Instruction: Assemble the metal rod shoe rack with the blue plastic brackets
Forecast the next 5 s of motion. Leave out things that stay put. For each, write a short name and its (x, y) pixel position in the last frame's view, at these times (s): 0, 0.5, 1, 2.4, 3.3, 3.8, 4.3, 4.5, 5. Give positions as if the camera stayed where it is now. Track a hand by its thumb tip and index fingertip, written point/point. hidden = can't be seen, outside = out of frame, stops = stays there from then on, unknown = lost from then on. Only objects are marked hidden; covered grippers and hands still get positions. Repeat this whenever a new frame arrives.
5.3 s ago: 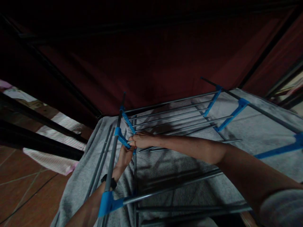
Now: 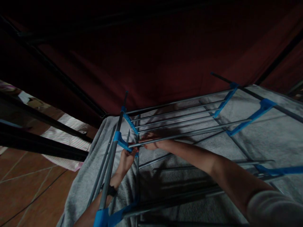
gray metal shelf rod: hidden (180, 138) (179, 147) (183, 148) (179, 159) (185, 161) (198, 155) (216, 151) (205, 144)

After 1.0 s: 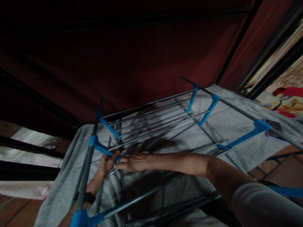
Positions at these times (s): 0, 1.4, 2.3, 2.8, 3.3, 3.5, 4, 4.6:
gray metal shelf rod: (160, 143) (163, 144) (155, 151) (156, 149) (170, 144) (184, 138) (177, 135) (174, 130)
right hand: (124, 168)/(121, 169) (129, 165)/(130, 164) (119, 172)/(116, 169) (91, 195)/(89, 186) (120, 167)/(114, 164) (131, 148)/(127, 149) (123, 143)/(119, 144) (118, 143)/(116, 144)

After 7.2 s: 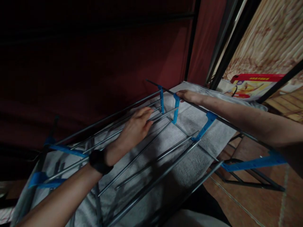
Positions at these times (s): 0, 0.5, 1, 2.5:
gray metal shelf rod: (125, 136) (121, 137) (120, 134) (118, 135)
left hand: (151, 121)/(155, 111) (172, 110)/(175, 107) (174, 103)/(173, 104) (174, 103)/(173, 105)
right hand: (175, 94)/(174, 99) (172, 96)/(174, 99) (172, 95)/(174, 99) (168, 96)/(171, 100)

